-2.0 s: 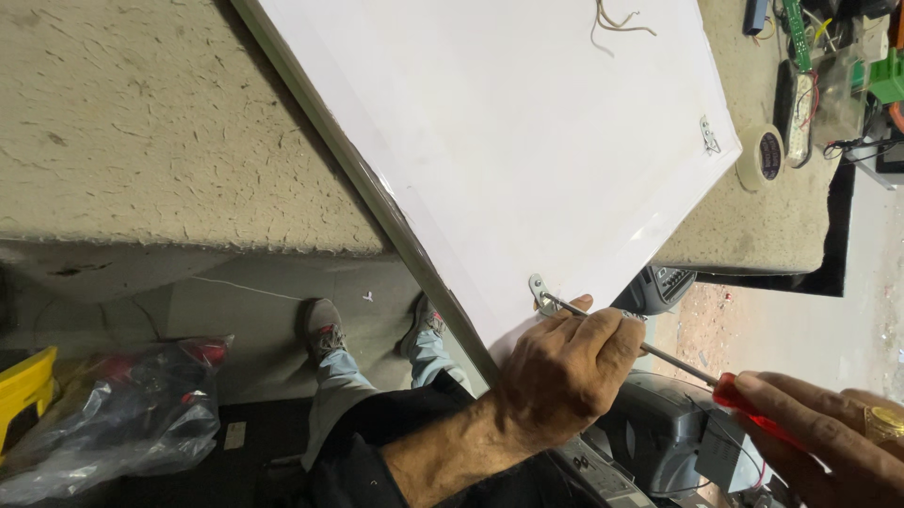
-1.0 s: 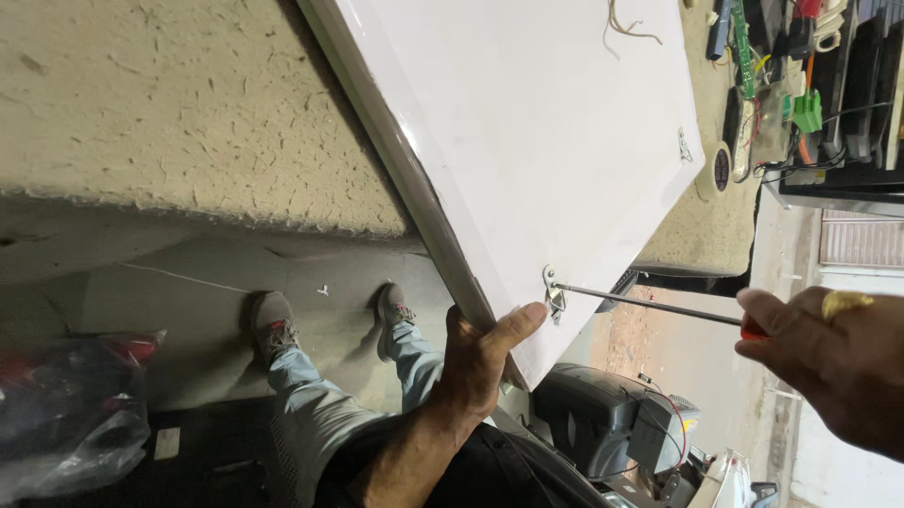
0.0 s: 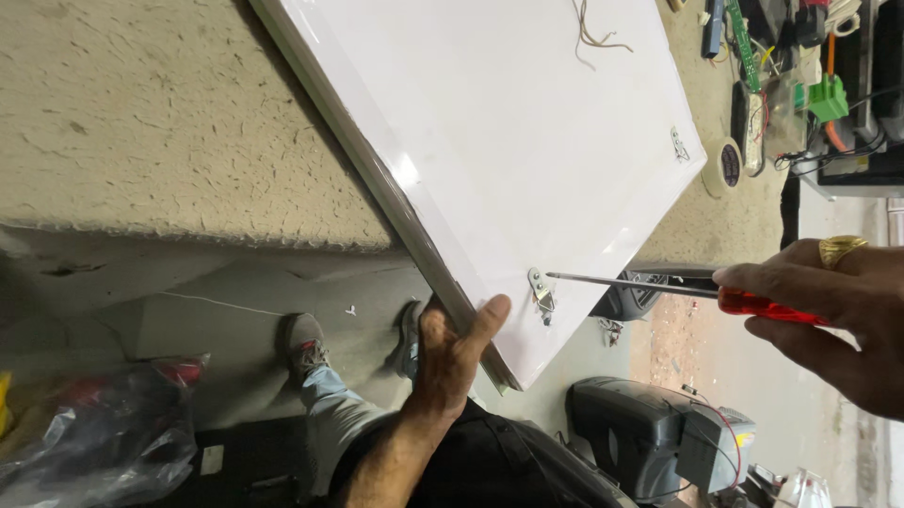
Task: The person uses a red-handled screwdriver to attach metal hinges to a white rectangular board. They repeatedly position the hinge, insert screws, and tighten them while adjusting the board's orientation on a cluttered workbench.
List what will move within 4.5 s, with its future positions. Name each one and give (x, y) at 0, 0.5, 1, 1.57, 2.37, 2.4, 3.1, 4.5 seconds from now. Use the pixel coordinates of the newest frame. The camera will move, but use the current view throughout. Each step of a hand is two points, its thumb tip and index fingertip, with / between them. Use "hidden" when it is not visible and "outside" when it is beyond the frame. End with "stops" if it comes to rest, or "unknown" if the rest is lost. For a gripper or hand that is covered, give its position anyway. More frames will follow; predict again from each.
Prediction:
red-handled screwdriver: (692, 292) (699, 340) (634, 389) (707, 382) (781, 425) (788, 427) (819, 462) outside
left hand: (506, 305)/(473, 320) (607, 323)/(599, 290) (662, 346)/(673, 326) (720, 372)/(730, 359) (795, 409)/(810, 398) (800, 411)/(814, 400) (873, 459)/(888, 448) outside
right hand: (753, 327)/(718, 275) (726, 392)/(700, 365) (655, 408)/(630, 384) (717, 394)/(702, 380) (796, 440)/(776, 426) (802, 441)/(782, 428) (835, 477)/(816, 465) outside

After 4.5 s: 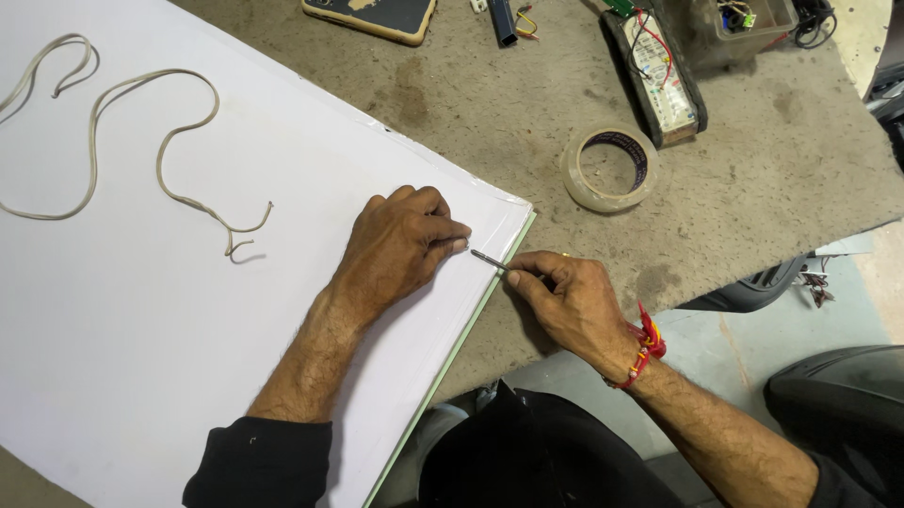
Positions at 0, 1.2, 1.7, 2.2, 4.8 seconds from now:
red-handled screwdriver: (501, 267) (453, 276) (516, 260) (600, 31) hidden
left hand: (468, 250)/(468, 238) (423, 264)/(422, 253) (415, 282)/(413, 249) (188, 441)/(169, 385) unknown
right hand: (513, 278)/(508, 269) (470, 290)/(471, 280) (501, 261)/(498, 243) (615, 102)/(579, 89) unknown

